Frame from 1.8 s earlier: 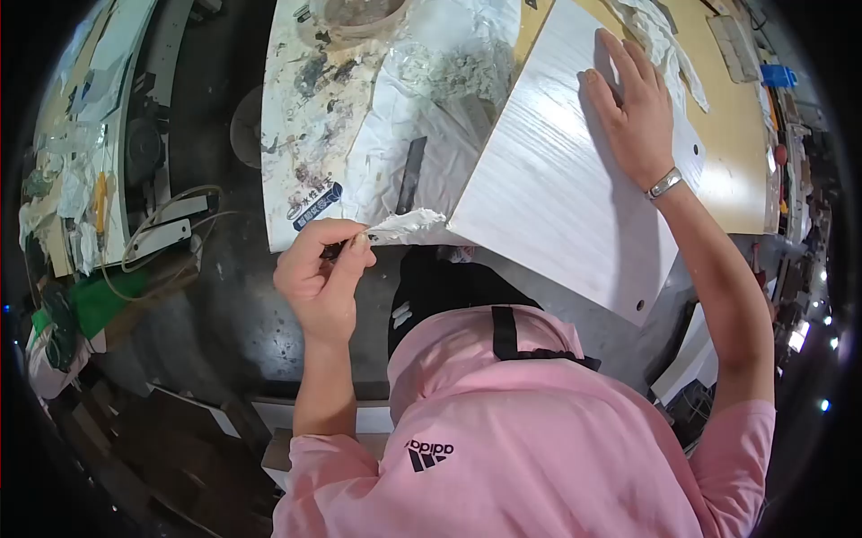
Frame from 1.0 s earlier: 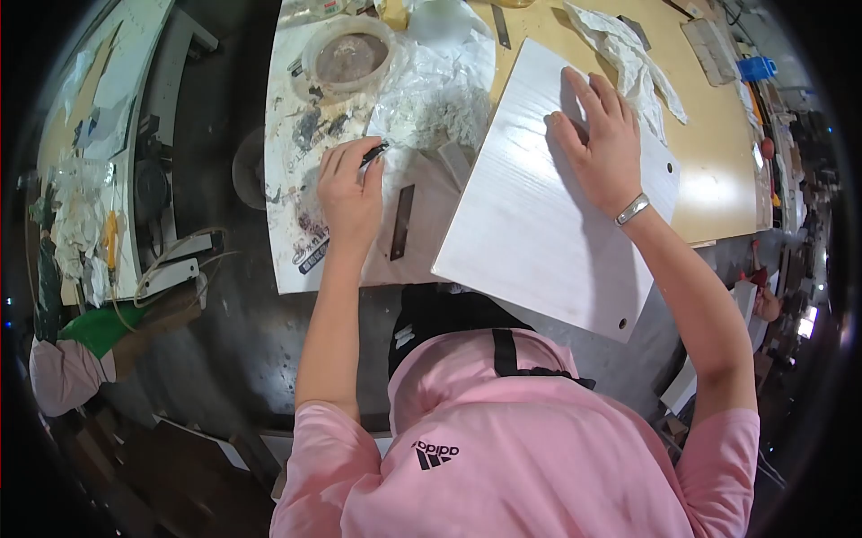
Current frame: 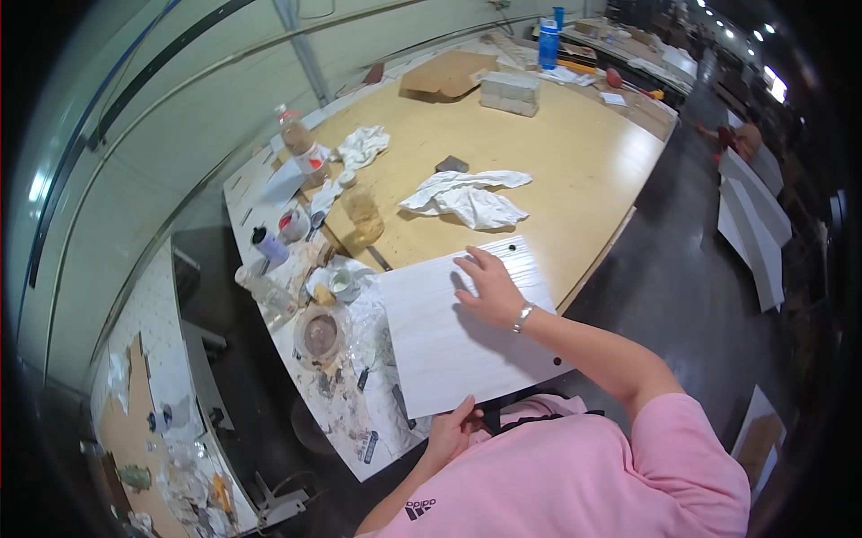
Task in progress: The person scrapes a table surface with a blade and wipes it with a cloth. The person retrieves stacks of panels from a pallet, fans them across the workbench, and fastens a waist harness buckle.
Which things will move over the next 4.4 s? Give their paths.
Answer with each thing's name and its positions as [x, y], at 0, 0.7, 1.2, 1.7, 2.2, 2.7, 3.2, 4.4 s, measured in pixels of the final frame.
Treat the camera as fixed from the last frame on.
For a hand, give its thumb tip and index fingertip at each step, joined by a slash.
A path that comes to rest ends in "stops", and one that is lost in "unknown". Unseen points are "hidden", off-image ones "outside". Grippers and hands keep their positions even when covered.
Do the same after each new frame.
white panel with two holes: [469, 325] [495, 251] [479, 133] [433, 121] [423, 128] [431, 125] stops
left hand: [470, 403]/[471, 395] [499, 305]/[484, 288] [539, 272]/[519, 256] [526, 291]/[509, 282] [531, 282]/[516, 276] [530, 278]/[513, 277] [530, 278]/[518, 278] [531, 275]/[519, 271]
right hand: [462, 293]/[460, 261] [572, 238]/[544, 229] [516, 129]/[505, 132] [458, 110]/[454, 113] [448, 119]/[445, 121] [462, 120]/[461, 128] [552, 121]/[555, 109] [594, 127]/[598, 122]

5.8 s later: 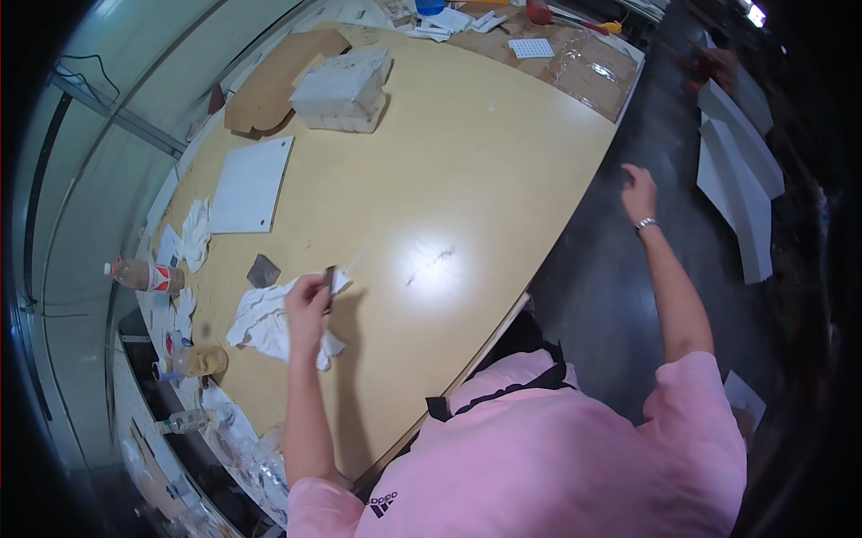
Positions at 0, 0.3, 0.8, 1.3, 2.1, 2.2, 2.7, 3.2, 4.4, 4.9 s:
flat metal scraper blade: [329, 289] [461, 142] [480, 109] [482, 108] [486, 109] [486, 109] [484, 109] [481, 113] [588, 135] hidden
left hand: [326, 289]/[326, 280] [458, 144]/[458, 136] [477, 108]/[479, 104] stops
right hand: [626, 182]/[625, 168] [551, 110]/[551, 94] stops

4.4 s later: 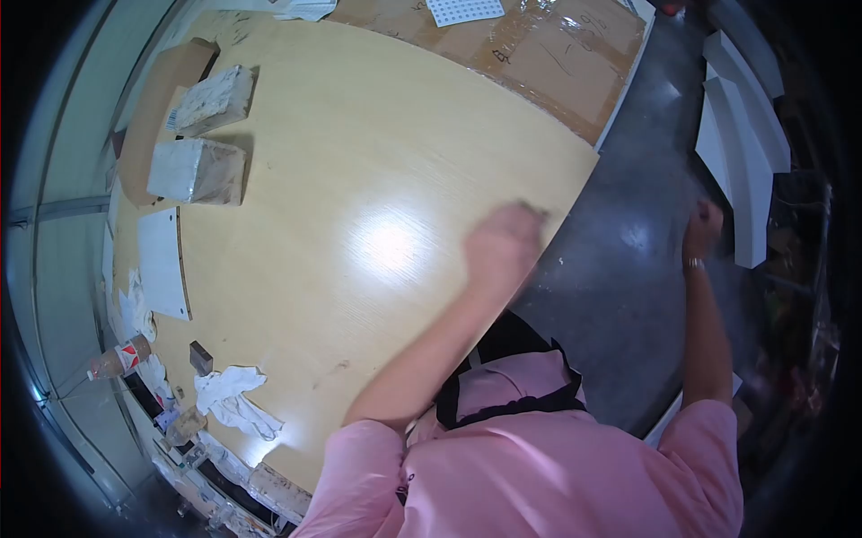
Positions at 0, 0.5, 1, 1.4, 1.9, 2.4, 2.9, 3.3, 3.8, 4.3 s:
flat metal scraper blade: [535, 215] hidden hidden hidden [407, 337] [287, 425] [211, 416] stops
white wiping cloth: [234, 399] [234, 399] [234, 399] [234, 399] [234, 399] [234, 399] [229, 397] [208, 373] [426, 424] [363, 300]
left hand: [530, 227]/[536, 220] [560, 290]/[572, 285] [573, 316]/[579, 313] [362, 296]/[366, 288] [403, 347]/[401, 338] [279, 438]/[278, 434] [226, 411]/[213, 412] [198, 387]/[196, 385] [378, 444]/[363, 420] [347, 352]/[341, 333]
right hand: [699, 210]/[701, 200] [617, 354]/[615, 353] [614, 344]/[611, 343] [609, 331]/[609, 334] [584, 275]/[584, 277] [561, 283]/[560, 287] [526, 360]/[525, 359] [542, 396]/[542, 396] [548, 389]/[556, 381] [554, 438]/[556, 441]

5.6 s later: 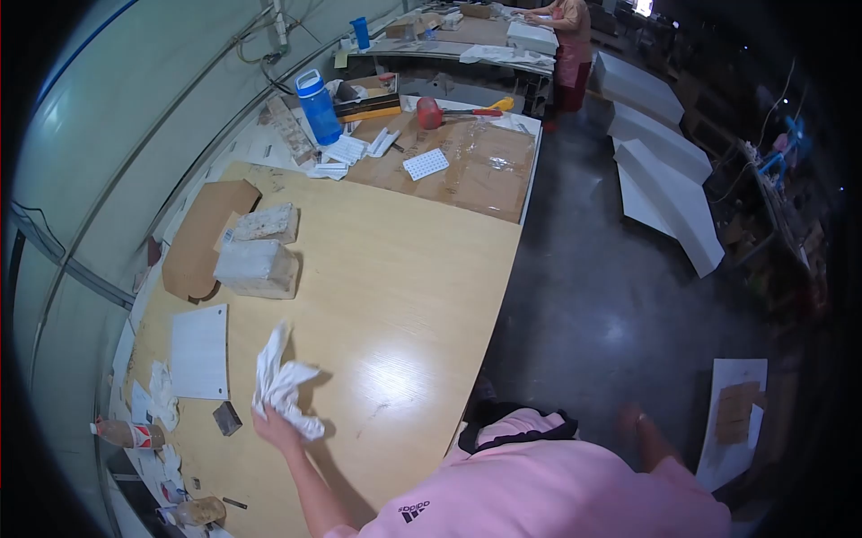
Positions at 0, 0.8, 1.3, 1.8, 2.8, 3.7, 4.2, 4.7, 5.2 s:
white wiping cloth: [282, 386] [269, 458] stops
tape-wrapped white block: [256, 269] [256, 269] [254, 272] [327, 263] [388, 203] [383, 214] hidden hidden hidden
left hand: [267, 405]/[262, 397] [339, 413]/[319, 405] [338, 411]/[316, 402] [340, 415]/[320, 406] [337, 420]/[318, 414] outside outside outside outside
right hand: [616, 430]/[619, 423] [275, 270]/[263, 232] [261, 283]/[245, 249] [344, 277]/[324, 238] [396, 207]/[384, 174] [427, 262]/[417, 244] [326, 381]/[308, 367] outside outside

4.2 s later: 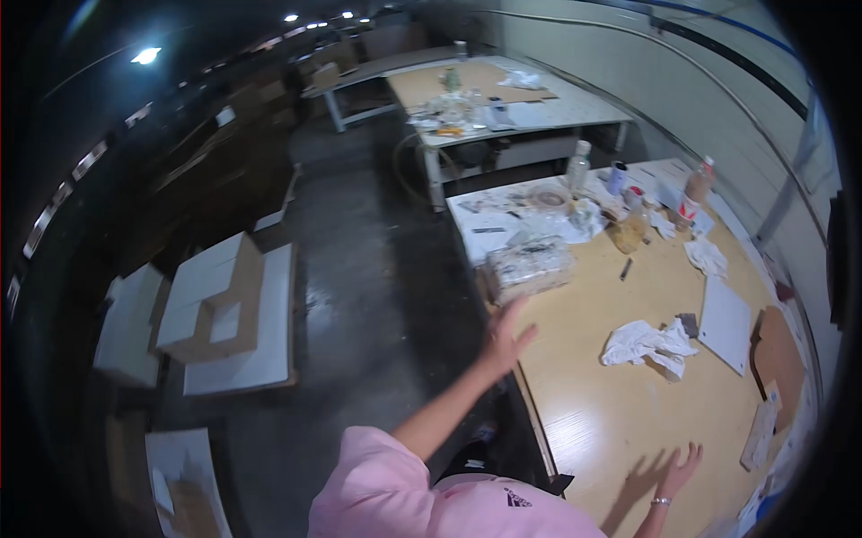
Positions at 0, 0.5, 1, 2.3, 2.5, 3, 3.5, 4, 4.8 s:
left hand: [538, 331]/[523, 299] [438, 467]/[469, 463] [315, 452]/[317, 447] [272, 485]/[283, 486] [258, 482]/[267, 485] [222, 476]/[227, 476] [185, 421]/[190, 424] [180, 397]/[183, 401] [196, 379]/[198, 385]
right hand: [678, 453]/[693, 445] [459, 485]/[455, 464] [271, 460]/[269, 447] [257, 360]/[262, 358] [249, 378]/[252, 376] [216, 377]/[221, 377] [244, 361]/[249, 359] [211, 349]/[217, 350] [221, 326]/[224, 331]

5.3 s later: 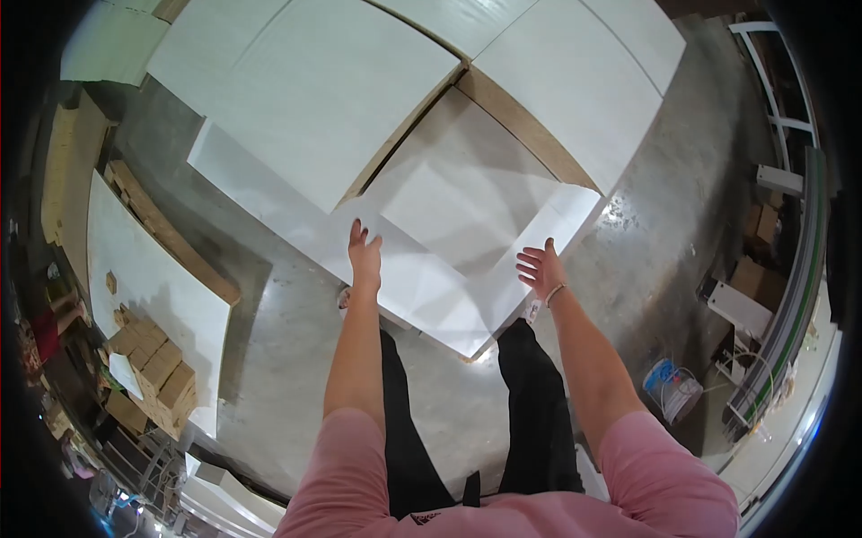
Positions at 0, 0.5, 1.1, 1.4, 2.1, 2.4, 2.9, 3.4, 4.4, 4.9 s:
stack of white square panels: [458, 182] [454, 182] [463, 216] [464, 218] [519, 329] [514, 321] [482, 475] outside outside outside
left hand: [377, 235]/[359, 220] [355, 203]/[364, 191] [372, 237]/[376, 237] [395, 200]/[399, 219] [404, 373]/[418, 380] [389, 350]/[403, 352] [351, 449]/[367, 420] outside/[360, 527] outside outside
right hand: [550, 237]/[523, 251] [523, 202]/[507, 197] [530, 220]/[515, 216] [531, 228]/[516, 223] [589, 350]/[565, 341] [580, 340]/[564, 335] [594, 442]/[577, 432] outside/[548, 537] outside outside

